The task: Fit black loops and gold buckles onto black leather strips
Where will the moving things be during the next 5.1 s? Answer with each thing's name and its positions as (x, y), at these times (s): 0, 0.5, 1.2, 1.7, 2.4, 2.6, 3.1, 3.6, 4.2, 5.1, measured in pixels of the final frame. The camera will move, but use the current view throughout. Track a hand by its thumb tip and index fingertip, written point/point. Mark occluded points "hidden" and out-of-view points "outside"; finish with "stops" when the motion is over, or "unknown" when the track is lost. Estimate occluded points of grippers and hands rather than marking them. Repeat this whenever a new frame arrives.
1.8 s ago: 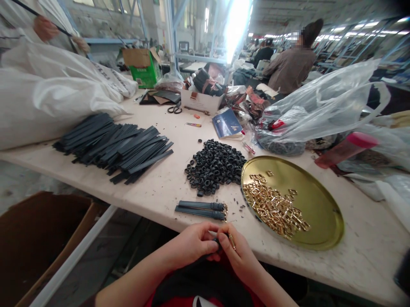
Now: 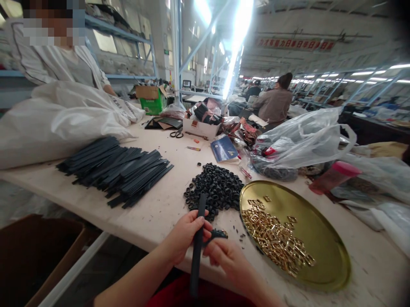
black leather strip: (198, 243) (197, 249) (214, 236) (218, 236) (217, 232) (216, 235) (211, 242) (216, 247) (218, 248) (219, 253)
small black loop: hidden (226, 211) (220, 232) hidden hidden hidden hidden hidden hidden hidden
gold buckle: hidden hidden hidden hidden (231, 239) (231, 240) (228, 235) (221, 243) (218, 246) (221, 249)
left hand: (206, 219)/(208, 215) (207, 232)/(211, 228) (217, 239)/(218, 243) (219, 233)/(217, 244) (229, 231)/(227, 236) (227, 237)/(226, 242) (216, 242)/(216, 251) (224, 250)/(222, 259) (223, 253)/(220, 259) (226, 258)/(214, 266)
right hand: (210, 240)/(212, 255) (224, 211)/(224, 214) (220, 241)/(218, 230) (261, 217)/(258, 221) (233, 237)/(233, 244) (231, 247)/(230, 248) (234, 232)/(232, 232) (229, 242)/(228, 251) (230, 245)/(229, 250) (223, 249)/(228, 254)

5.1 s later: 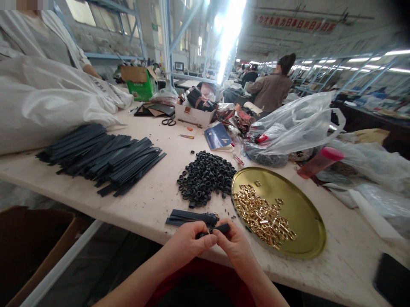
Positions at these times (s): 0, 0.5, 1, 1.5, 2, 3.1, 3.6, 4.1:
black leather strip: (209, 233) (203, 220) (202, 213) (204, 220) (201, 224) (206, 233) (213, 253) (215, 254)
gold buckle: (211, 229) hidden hidden hidden (207, 222) hidden (227, 255) hidden
small black loop: hidden (223, 192) (211, 208) (211, 218) (212, 218) (211, 231) hidden hidden
left hand: (215, 237)/(204, 245) (206, 220)/(208, 223) (204, 213)/(205, 219) (207, 224)/(206, 233) (205, 226)/(209, 219) (211, 236)/(209, 233) (214, 260)/(213, 250) (215, 263)/(217, 246)
right hand: (212, 230)/(217, 234) (223, 194)/(222, 196) (213, 205)/(208, 204) (215, 215)/(215, 218) (214, 217)/(210, 224) (215, 228)/(215, 225) (217, 254)/(215, 256) (219, 254)/(216, 257)

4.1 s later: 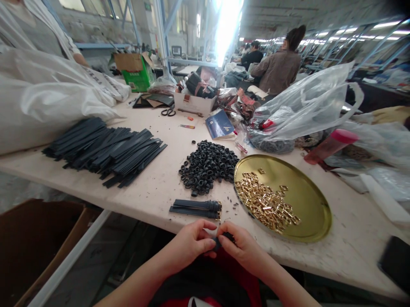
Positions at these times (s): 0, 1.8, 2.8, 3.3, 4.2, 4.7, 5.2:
black leather strip: (217, 238) (210, 210) hidden hidden hidden hidden hidden
black leather strip: hidden hidden hidden hidden (183, 189) (191, 204) (200, 206)
small black loop: hidden hidden hidden hidden (222, 180) (219, 185) (225, 193)
left hand: (216, 246)/(219, 231) (207, 212)/(206, 210) (68, 179)/(73, 175) (130, 147)/(127, 145) (187, 183)/(189, 187) (194, 200)/(201, 203) (200, 203)/(200, 215)
right hand: (220, 238)/(218, 241) (215, 212)/(213, 204) unknown

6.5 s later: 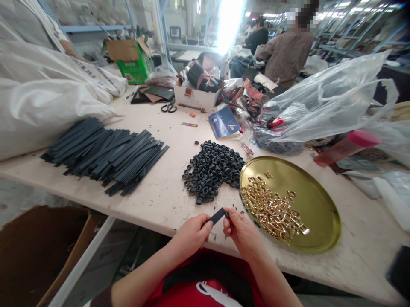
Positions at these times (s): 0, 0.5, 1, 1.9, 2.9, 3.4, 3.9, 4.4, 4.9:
black leather strip: (210, 223) (213, 218) (214, 226) (217, 208) (217, 215) (217, 220) (217, 222) (217, 220) (212, 209)
small black loop: (226, 214) (217, 217) hidden hidden hidden hidden hidden hidden hidden
gold buckle: hidden hidden hidden (246, 193) (225, 218) (216, 219) (215, 221) hidden hidden
left hand: (212, 224)/(212, 234) (216, 218)/(215, 228) (221, 228)/(221, 235) (226, 210)/(224, 214) (218, 217)/(220, 223) (220, 225)/(220, 232) (219, 224)/(216, 232) (220, 225)/(217, 219) (215, 207)/(213, 212)
right hand: (230, 209)/(222, 212) (221, 218)/(217, 221) (224, 220)/(221, 222) (249, 196)/(248, 199) (227, 218)/(226, 214) (221, 221)/(220, 222) (224, 223)/(222, 227) (224, 216)/(222, 225) (235, 187)/(236, 189)

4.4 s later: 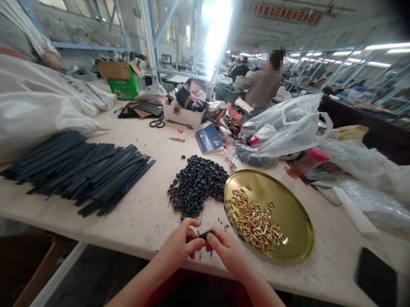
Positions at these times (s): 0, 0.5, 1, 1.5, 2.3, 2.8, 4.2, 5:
black leather strip: (201, 237) (197, 226) (196, 221) (195, 232) (201, 237) (200, 252) (198, 256) (199, 252)
gold buckle: hidden hidden hidden (201, 229) hidden hidden (212, 250) hidden
small black loop: hidden (218, 200) (207, 216) (208, 225) (206, 235) (204, 249) stops
left hand: (204, 242)/(201, 236) (200, 223)/(199, 229) (201, 220)/(200, 225) (200, 235)/(203, 224) (203, 241)/(203, 241) (207, 254)/(208, 247) (198, 255)/(197, 273) (200, 255)/(196, 272)
right hand: (208, 231)/(207, 242) (220, 201)/(221, 204) (209, 218)/(211, 219) (205, 229)/(206, 227) (208, 229)/(213, 237) (208, 245)/(208, 248) (205, 250)/(203, 253) (206, 247)/(201, 246)

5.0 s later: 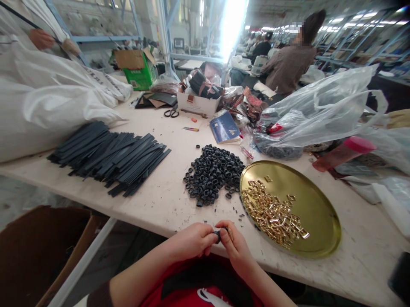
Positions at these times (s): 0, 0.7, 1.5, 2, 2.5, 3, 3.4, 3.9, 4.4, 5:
black leather strip: (217, 235) (196, 217) (201, 212) stops
small black loop: (218, 235) (218, 222) (219, 211) (219, 211) (219, 211) (219, 211) (219, 211) (219, 211) hidden hidden
black leather strip: hidden hidden (162, 178) (181, 231) (196, 239) (209, 223) (214, 228) (221, 225) (217, 217) (217, 215)
small black loop: hidden hidden (232, 199) (230, 197) (225, 210) (226, 215) (219, 224) hidden hidden hidden
left hand: (217, 238)/(212, 252) (184, 187)/(181, 188) (168, 175)/(164, 175) (194, 214)/(191, 213) (206, 230)/(207, 224) (211, 222)/(219, 222) (215, 227)/(211, 240) (217, 229)/(218, 221) (220, 220)/(218, 226) (219, 218)/(219, 225)
right hand: (222, 231)/(217, 230) (213, 216)/(215, 211) (232, 202)/(230, 199) (228, 199)/(227, 196) (228, 206)/(227, 208) (228, 211)/(225, 206) (222, 223)/(219, 218) (220, 227)/(227, 208) (249, 197)/(246, 198) (247, 197)/(245, 199)

